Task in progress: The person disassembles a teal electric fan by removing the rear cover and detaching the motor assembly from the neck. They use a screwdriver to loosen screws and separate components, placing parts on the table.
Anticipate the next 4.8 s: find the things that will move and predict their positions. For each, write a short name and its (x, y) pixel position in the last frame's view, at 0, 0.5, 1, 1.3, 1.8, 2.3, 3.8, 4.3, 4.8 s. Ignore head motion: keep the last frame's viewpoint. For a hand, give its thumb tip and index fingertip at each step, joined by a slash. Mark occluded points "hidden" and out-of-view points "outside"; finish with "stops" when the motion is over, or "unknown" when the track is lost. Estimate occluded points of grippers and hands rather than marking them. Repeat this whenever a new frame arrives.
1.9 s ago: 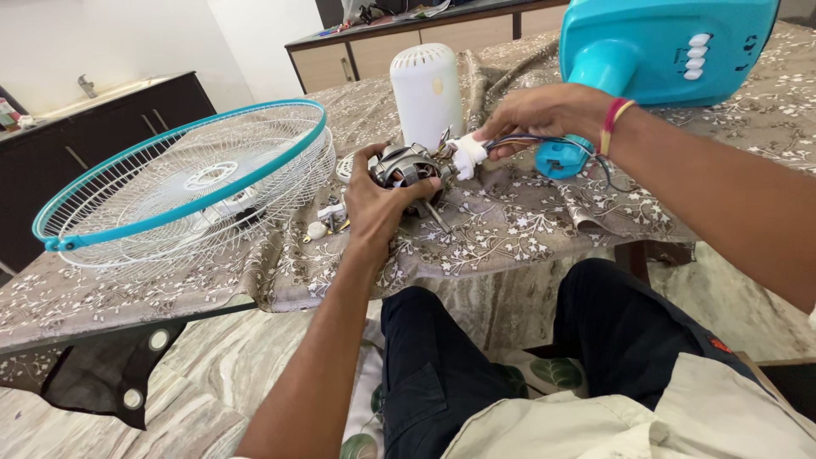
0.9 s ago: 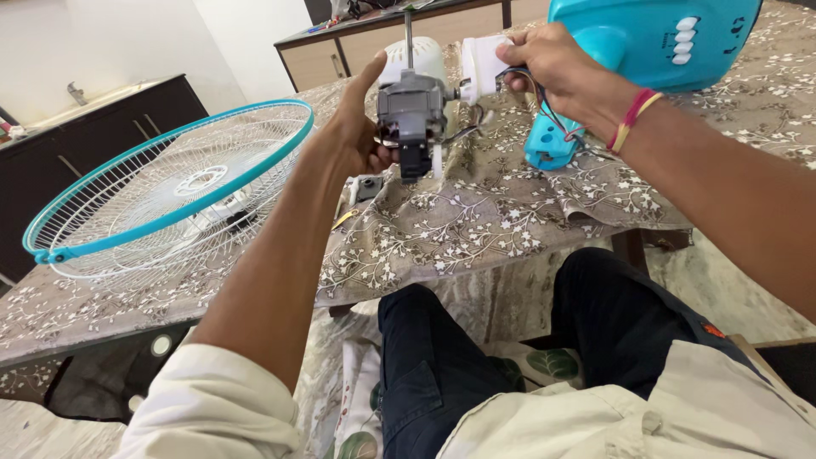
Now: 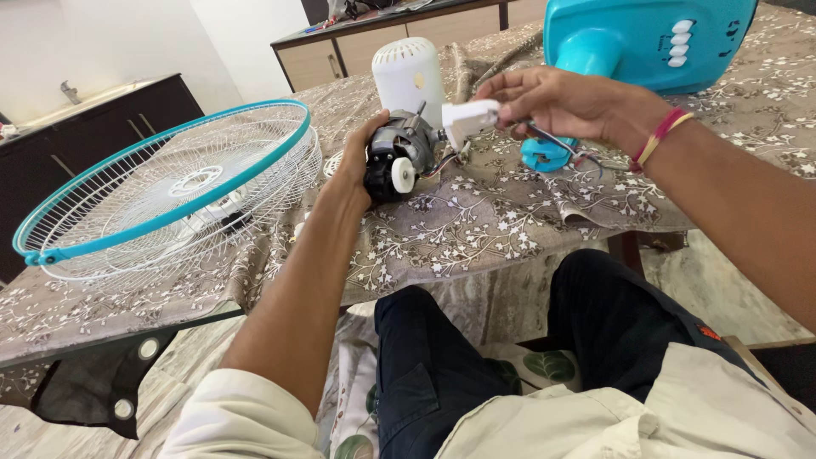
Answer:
grey fan motor with white bracket and wires: (400, 152) (385, 132) (390, 127) (394, 114) (384, 125) (393, 146) (408, 76) (417, 109) (412, 135)
left hand: (385, 111)/(409, 130) (366, 89)/(390, 102) (372, 84)/(393, 96) (372, 70)/(396, 83) (359, 84)/(387, 93) (375, 107)/(395, 122) (400, 65)/(372, 67) (427, 142)/(405, 81) (402, 167)/(399, 111)
right hand: (497, 121)/(475, 104) (500, 128)/(499, 143) (485, 136)/(462, 45) (460, 94)/(456, 69) (464, 121)/(453, 127) (455, 141)/(442, 158) (471, 39)/(458, 60) (467, 105)/(465, 92) (452, 140)/(453, 137)

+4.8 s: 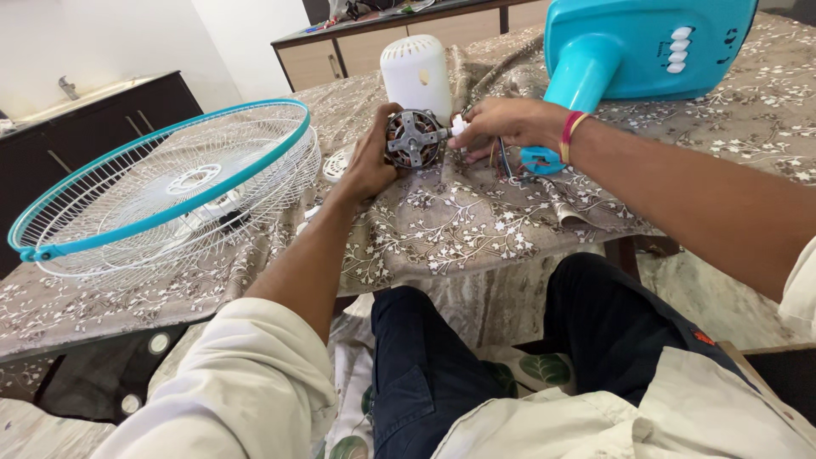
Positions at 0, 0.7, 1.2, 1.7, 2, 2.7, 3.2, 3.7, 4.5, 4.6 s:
teal fan base with neck and black bottom plate: (627, 50) (627, 50) (631, 46) (630, 46) (648, 52) (698, 37) (655, 51) (613, 51) (585, 83) (573, 83)
small silver screw: hidden hidden hidden hidden hidden hidden hidden hidden (519, 42) (492, 42)
left hand: (404, 170)/(401, 115) (409, 129)/(418, 103) (557, 162)/(518, 115) (578, 169)/(518, 123) (546, 129)/(496, 110) (561, 137)/(537, 101) (550, 126)/(530, 103) (590, 73)/(584, 37) (486, 93)/(507, 78) (458, 98)/(483, 89)
right hand: (454, 144)/(455, 141) (526, 67)/(525, 62) (678, 29)/(708, 5) (687, 43)/(734, 1) (709, 27)/outside outside/(746, 5) (706, 20)/(782, 1) (600, 48)/(663, 28) (487, 141)/(509, 75) (487, 134)/(504, 80)

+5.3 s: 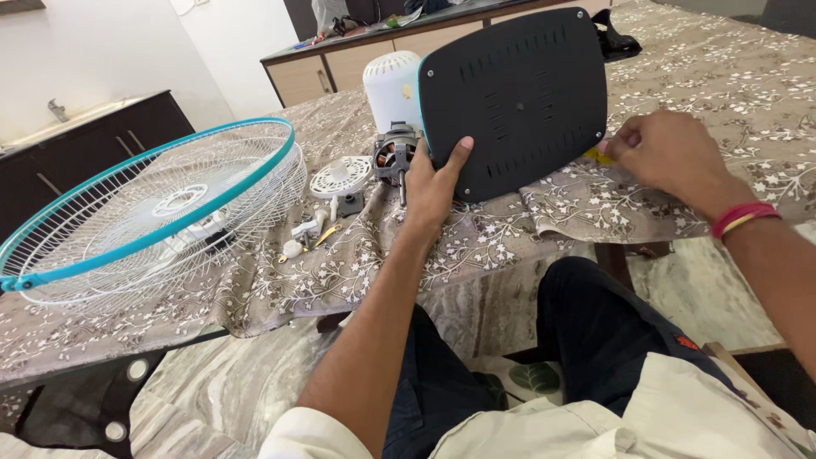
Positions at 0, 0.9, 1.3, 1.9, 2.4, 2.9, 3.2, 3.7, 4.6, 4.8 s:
teal fan base with neck and black bottom plate: (515, 105) (513, 105) (523, 105) (527, 105) (511, 122) (511, 120) (509, 117) (504, 119) stops
yellow screwdriver: (599, 154) (652, 81) (681, 58) (689, 30) (509, 58) (522, 64) (519, 67) (503, 54) stops
small silver screw: (430, 73) (430, 73) (430, 73) (430, 73) (430, 73) (430, 73) (430, 73) (443, 69) stops
left hand: (469, 139)/(447, 134) (447, 132)/(425, 129) (452, 132)/(433, 130) (453, 125)/(435, 129) (467, 92)/(468, 93) (500, 151)/(462, 118) (504, 157)/(462, 119) stops
right hand: (605, 148)/(622, 149) (670, 88)/(638, 90) (674, 74)/(655, 92) (638, 11)/(635, 24) (494, 54)/(504, 50) (500, 53)/(522, 63) (494, 48)/(522, 70) (483, 45)/(507, 57) (480, 61)/(505, 52) (477, 62)/(492, 55)

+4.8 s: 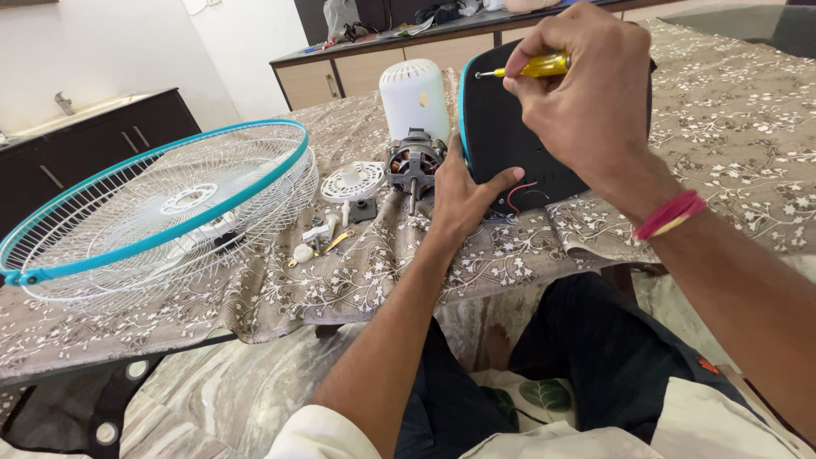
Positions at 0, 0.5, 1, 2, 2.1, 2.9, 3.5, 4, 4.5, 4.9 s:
teal fan base with neck and black bottom plate: (520, 133) (510, 125) (514, 133) (535, 118) (532, 120) (569, 111) (575, 111) (576, 105) (583, 112) (543, 113)
yellow screwdriver: (535, 66) (521, 62) (508, 59) (570, 137) (566, 33) (479, 69) (488, 63) (478, 63) (506, 85) (497, 143)
small silver screw: (478, 75) (463, 68) (457, 77) (455, 76) (455, 76) hidden hidden hidden hidden hidden
left hand: (524, 172)/(476, 127) (506, 163)/(437, 95) (505, 168)/(443, 84) (503, 166)/(449, 87) (502, 166)/(446, 88) (505, 166)/(435, 95) (506, 166)/(436, 94) (505, 167)/(435, 92) (457, 137)/(436, 99) (442, 156)/(438, 154)
right hand: (503, 74)/(519, 67) (501, 61)/(529, 56) (494, 67)/(506, 52) (565, 19)/(573, 49) (527, 35)/(546, 55) (459, 83)/(462, 74) (451, 74)/(469, 65) (455, 82)/(460, 72) (460, 109)/(466, 99) (447, 163)/(459, 155)

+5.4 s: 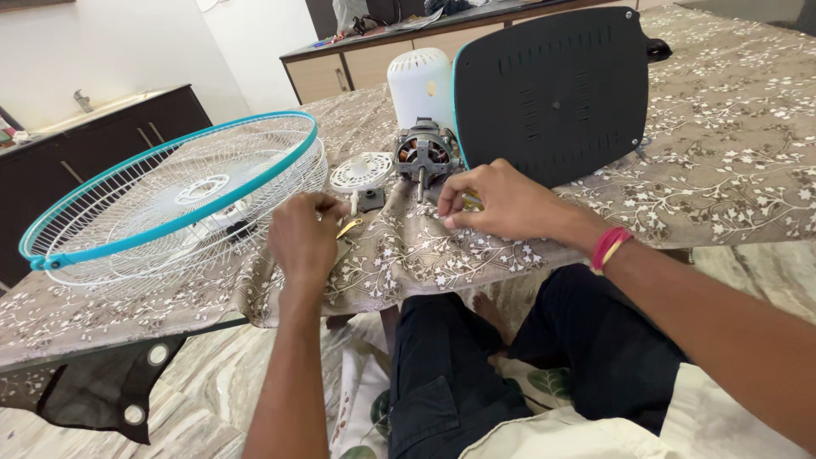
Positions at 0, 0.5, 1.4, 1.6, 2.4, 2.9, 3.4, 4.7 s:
teal fan base with neck and black bottom plate: (552, 99) (552, 99) (534, 110) (546, 100) (560, 99) stops
yellow screwdriver: (469, 200) (469, 205) (567, 143) (583, 103) (549, 180) (553, 187) (534, 197) (538, 174)
left hand: (343, 207)/(335, 208) (312, 197)/(315, 196) (485, 155)/(450, 138) (484, 160)/(474, 163) (486, 178)/(479, 160) (491, 183)/(479, 159) stops
right hand: (448, 226)/(445, 214) (448, 228)/(443, 214) (550, 80)/(544, 91) (599, 61)/(612, 62) (544, 174)/(541, 168) (534, 184)/(545, 179) (521, 195)/(522, 187) (530, 181)/(534, 161)

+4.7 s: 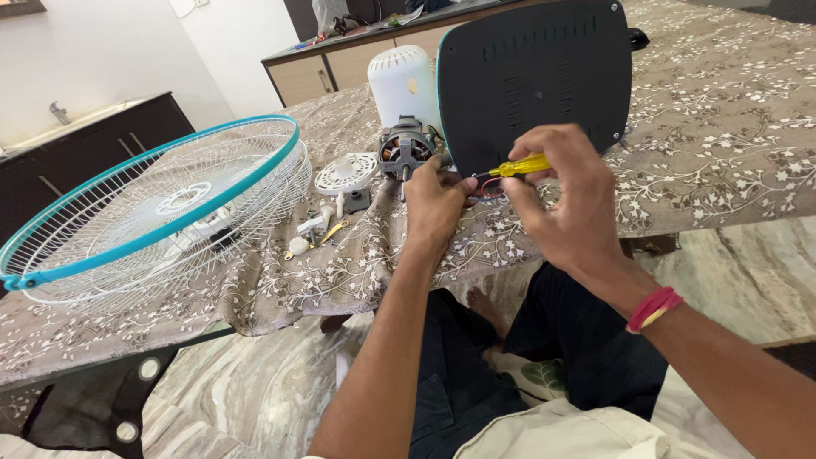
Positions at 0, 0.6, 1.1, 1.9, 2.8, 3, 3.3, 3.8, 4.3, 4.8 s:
yellow screwdriver: (518, 167) (530, 171) (536, 153) (546, 138) (543, 142) stops
left hand: (474, 180)/(461, 161) (473, 182)/(459, 161) (475, 181)/(452, 155) (470, 180)/(468, 187) (470, 184)/(464, 181) (477, 185)/(465, 169) (476, 185)/(466, 182) (473, 175)/(461, 192) (336, 185)/(336, 187) (294, 211)/(300, 215)
right hand: (510, 175)/(513, 155) (508, 170)/(526, 154) (527, 163)/(542, 134) (546, 129)/(554, 120) (541, 135)/(548, 125) stops

